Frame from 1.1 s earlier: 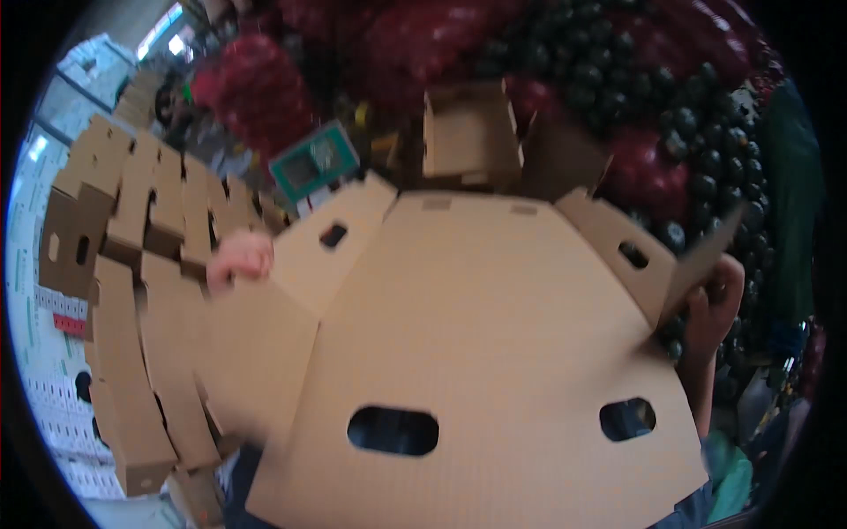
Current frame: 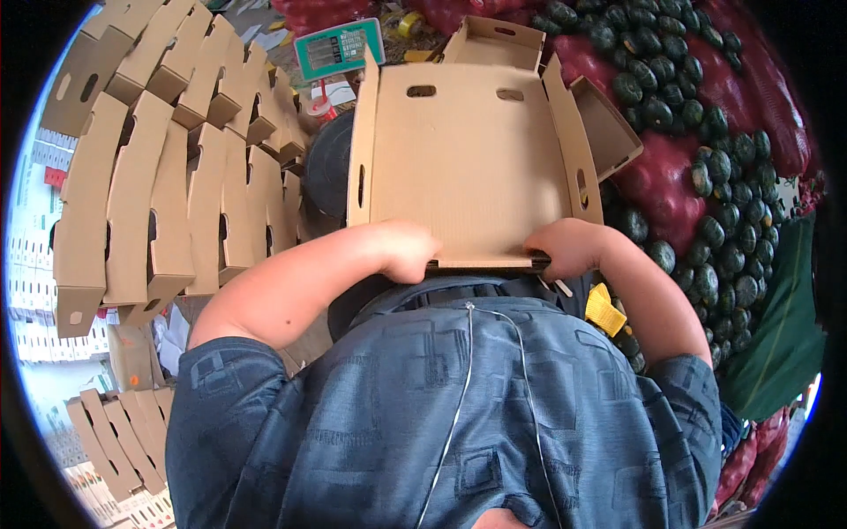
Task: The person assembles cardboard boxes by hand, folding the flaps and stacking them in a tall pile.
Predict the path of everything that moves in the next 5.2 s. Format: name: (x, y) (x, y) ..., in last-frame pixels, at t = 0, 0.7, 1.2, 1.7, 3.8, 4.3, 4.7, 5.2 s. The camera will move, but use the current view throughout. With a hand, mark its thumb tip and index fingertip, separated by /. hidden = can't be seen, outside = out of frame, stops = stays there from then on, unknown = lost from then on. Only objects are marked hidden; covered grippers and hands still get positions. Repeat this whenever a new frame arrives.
deep brown cardboard box: (470, 165) (508, 34) outside (452, 193) hidden (48, 198) stops
shallow brown cardboard box: (603, 127) (603, 127) (603, 127) (603, 127) (603, 127) (570, 134) (597, 154) outside
left hand: (415, 280)/(417, 267) (418, 196)/(444, 180) (336, 129)/(337, 113) (353, 238)/(380, 206) unknown
right hand: (544, 293)/(530, 271) (659, 127)/(624, 94) (687, 135)/(657, 109) (594, 252)/(581, 230) (573, 175)/(572, 162) (630, 142)/(634, 134) (661, 181)/(664, 178) (595, 41)/(585, 31)

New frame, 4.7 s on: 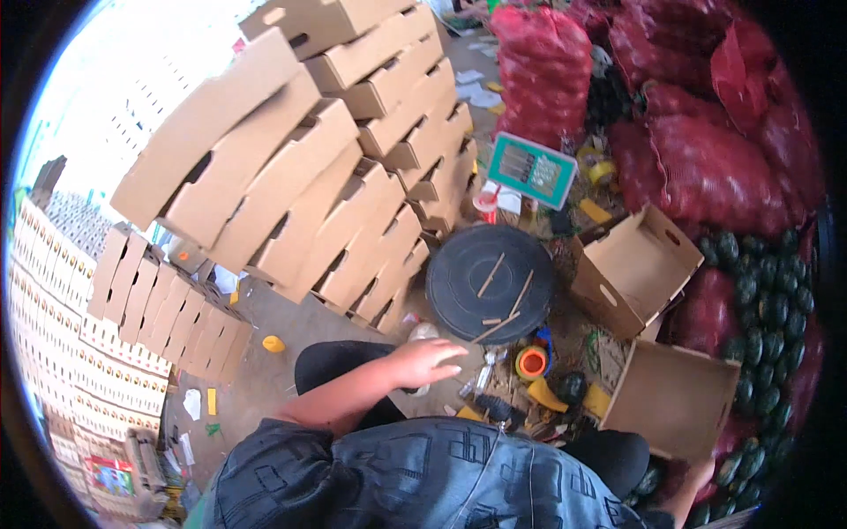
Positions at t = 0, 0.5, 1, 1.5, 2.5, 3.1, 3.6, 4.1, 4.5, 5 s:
shallow brown cardboard box: (668, 399) (625, 184) (147, 68) (187, 80) (277, 186) stops
deep brown cardboard box: (638, 268) (638, 268) (638, 268) (638, 268) (631, 261) (707, 292) (670, 309) (671, 316) (665, 308) (668, 308)
round black plastic lid: (490, 284) (490, 284) (490, 284) (490, 284) (490, 284) (490, 286) (489, 289) (495, 305) stops
thin cardboard strip: (491, 275) (491, 275) (491, 275) (491, 275) (491, 275) (491, 275) (490, 275) (494, 294) (492, 301) hidden
thin cardboard strip: (521, 294) (521, 294) (521, 294) (521, 294) (521, 294) (521, 294) (522, 291) (530, 307) (526, 318) hidden
thin cardboard strip: (495, 329) (495, 329) (495, 329) (495, 329) (495, 329) (495, 329) (498, 329) (514, 350) (501, 359) hidden
short cardboard strip: (491, 321) (491, 321) (491, 321) (491, 321) (491, 321) (491, 321) (492, 322) (508, 343) (495, 352) hidden
left hand: (458, 371)/(467, 350) (482, 373)/(501, 331) (56, 166)/(51, 158) (151, 68)/(129, 74) (463, 310)/(471, 297) (451, 296)/(438, 301) (448, 315)/(453, 316) (459, 345)/(463, 342) (439, 326)/(423, 323) (529, 379)/(535, 357)
right hand: (700, 450)/(705, 448) (727, 328)/(728, 310) (638, 314)/(624, 280) (624, 367)/(621, 351) (654, 315)/(659, 311) (709, 417)/(684, 418) (709, 409)/(685, 410) (713, 412)/(689, 419) (703, 413)/(680, 396) (705, 424)/(686, 396)

